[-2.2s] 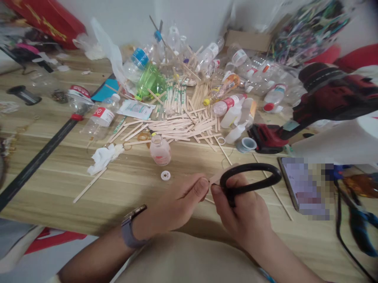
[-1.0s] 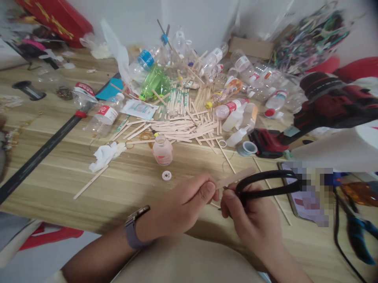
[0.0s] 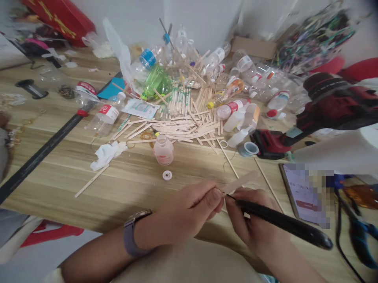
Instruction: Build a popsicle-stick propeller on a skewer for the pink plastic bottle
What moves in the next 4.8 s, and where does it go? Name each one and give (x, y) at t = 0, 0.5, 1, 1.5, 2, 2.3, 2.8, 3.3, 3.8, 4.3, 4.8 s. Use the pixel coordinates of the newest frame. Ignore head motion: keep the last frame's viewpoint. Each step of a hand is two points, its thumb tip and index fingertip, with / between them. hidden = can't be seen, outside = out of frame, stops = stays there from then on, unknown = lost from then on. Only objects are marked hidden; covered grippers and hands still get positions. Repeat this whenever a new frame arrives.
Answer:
black scissors: (260, 212) (244, 216) (264, 198) (266, 206) (245, 208) (284, 200) (268, 199) (262, 222) (281, 208) (288, 215) (291, 220)
popsicle stick with a hole: (225, 193) (225, 187) (228, 188) (229, 191) (230, 188) (222, 178) (223, 187) (231, 194) (236, 199) (239, 204) (243, 210)
left hand: (223, 188)/(216, 216) (223, 184)/(220, 211) (226, 185)/(220, 214) (227, 187)/(221, 216) (231, 183)/(224, 206) (222, 181)/(228, 182) (221, 190)/(223, 203) (234, 191)/(223, 212) (236, 191)/(229, 219) (241, 196)/(232, 226) (245, 203)/(234, 232)
right hand: (227, 197)/(233, 204) (230, 194)/(227, 195) (230, 191)/(233, 197) (232, 196)/(233, 202) (244, 186)/(237, 188) (248, 185)/(248, 188) (235, 193)/(236, 197) (232, 199)/(235, 205) (241, 202)/(242, 210) (242, 208)/(241, 215) (245, 216)/(246, 226)

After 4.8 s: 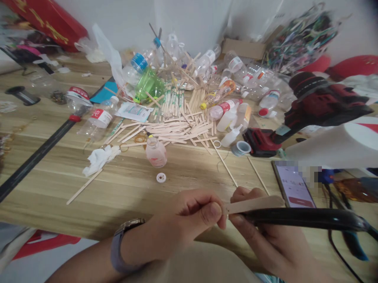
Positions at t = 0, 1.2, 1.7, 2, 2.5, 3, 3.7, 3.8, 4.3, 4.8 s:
black scissors: (275, 217) (250, 225) (276, 211) (252, 230) (280, 225) (247, 226) (232, 178) (225, 176) (219, 171) (231, 193)
popsicle stick with a hole: (227, 209) (229, 201) (229, 210) (223, 201) (231, 203) (222, 197) (220, 195) (217, 195) (213, 193) (205, 184)
left hand: (228, 202)/(221, 232) (229, 201)/(227, 226) (234, 201)/(224, 232) (225, 198)/(218, 224) (229, 199)/(223, 231) (228, 199)/(222, 224) (219, 191)/(219, 207) (219, 192)/(214, 210) (219, 196)/(213, 206) (204, 183)/(207, 208)
right hand: (233, 216)/(233, 225) (239, 200)/(229, 205) (238, 212)/(235, 221) (238, 205)/(228, 210) (235, 204)/(231, 210) (239, 204)/(229, 208) (222, 176)/(221, 176) (218, 175)/(218, 176) (216, 176)/(219, 176) (220, 189)/(221, 193)

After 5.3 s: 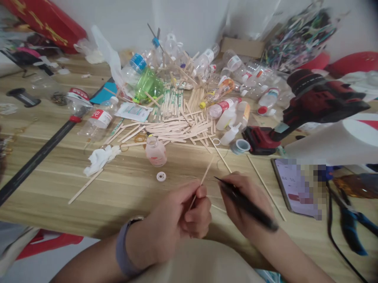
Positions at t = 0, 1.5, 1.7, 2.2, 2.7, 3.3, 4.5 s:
black scissors: (241, 200) (230, 214) (232, 215) (257, 218) (252, 197) (246, 222) (221, 174)
popsicle stick with a hole: (201, 183) (216, 190) (218, 189) (219, 195) (224, 202) (215, 196) (189, 177)
left hand: (204, 184)/(200, 199) (223, 186)/(211, 214) (225, 187)/(218, 215) (221, 193)/(214, 225) (226, 198)/(214, 227) (220, 192)/(210, 220) (185, 170)/(186, 200)
right hand: (224, 185)/(221, 186) (227, 191)/(218, 194) (228, 189)/(218, 194) (224, 201)/(223, 207) (224, 204)/(225, 216) (231, 198)/(222, 203) (209, 186)/(209, 183)

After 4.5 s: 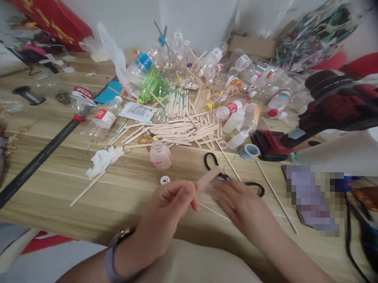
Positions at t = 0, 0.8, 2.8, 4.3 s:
popsicle stick with a hole: (198, 187) (192, 185) (185, 174) (200, 191)
wooden skewer: (217, 213) (240, 211) (225, 197) (263, 219)
left hand: (194, 180)/(193, 213) (190, 190)/(195, 186) (190, 173)/(193, 185) (195, 173)/(204, 197)
right hand: (216, 193)/(215, 189) (228, 205)/(219, 195) unknown

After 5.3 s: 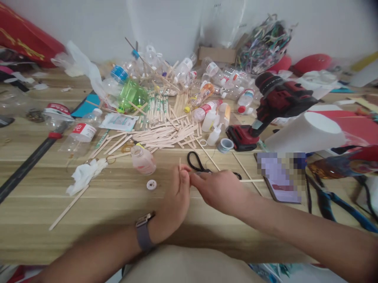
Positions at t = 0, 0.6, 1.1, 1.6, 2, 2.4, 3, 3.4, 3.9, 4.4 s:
popsicle stick with a hole: (180, 170) (195, 181) (186, 177) (196, 189) (186, 193) (182, 204) (183, 205) (183, 208) (185, 189) (190, 191)
wooden skewer: (223, 179) (229, 188) (231, 190) (233, 206) (226, 198) (231, 207) (233, 207) (232, 210) (234, 196) (230, 199)
left hand: (186, 170)/(191, 175) (168, 169)/(177, 159) (188, 176)/(196, 169) (192, 190)/(204, 186) (190, 190)/(195, 194) (181, 204)/(175, 220) (183, 206)/(174, 222) (185, 207)/(172, 228) (186, 193)/(185, 207) (189, 198)/(194, 184)
right hand: (199, 183)/(190, 180) (206, 183)/(203, 183) (209, 184)/(198, 181) (202, 195)/(200, 208) (220, 195)/(210, 195) (218, 206)/(210, 204) (226, 209)/(217, 214) (226, 211)/(218, 217) (213, 199)/(197, 189) (204, 195)/(198, 200)

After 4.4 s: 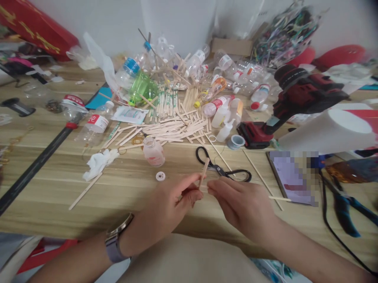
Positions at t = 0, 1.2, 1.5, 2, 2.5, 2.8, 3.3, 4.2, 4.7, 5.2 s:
popsicle stick with a hole: (201, 184) (223, 184) (218, 181) (213, 176) (214, 192) (221, 203) (221, 204) (219, 220) (219, 201) (220, 218)
wooden skewer: (243, 193) (193, 213) (184, 207) (184, 202) (186, 213) (187, 212) (177, 209) (184, 232) (183, 210) (175, 207)
left hand: (200, 190)/(205, 177) (207, 193)/(212, 223) (202, 195)/(200, 213) (197, 194)/(194, 209) (202, 199)/(194, 223) (199, 204)/(196, 220) (190, 207)/(196, 216) (208, 227)/(203, 252) (203, 199)/(204, 221) (192, 209)/(198, 219)
right hand: (216, 188)/(209, 192) (224, 187)/(205, 185) (216, 183)/(200, 187) (211, 176)/(199, 183) (220, 195)/(194, 183) (225, 203)/(197, 178) (220, 205)/(209, 162) (221, 223)/(220, 195) (225, 199)/(205, 171) (218, 207)/(201, 196)

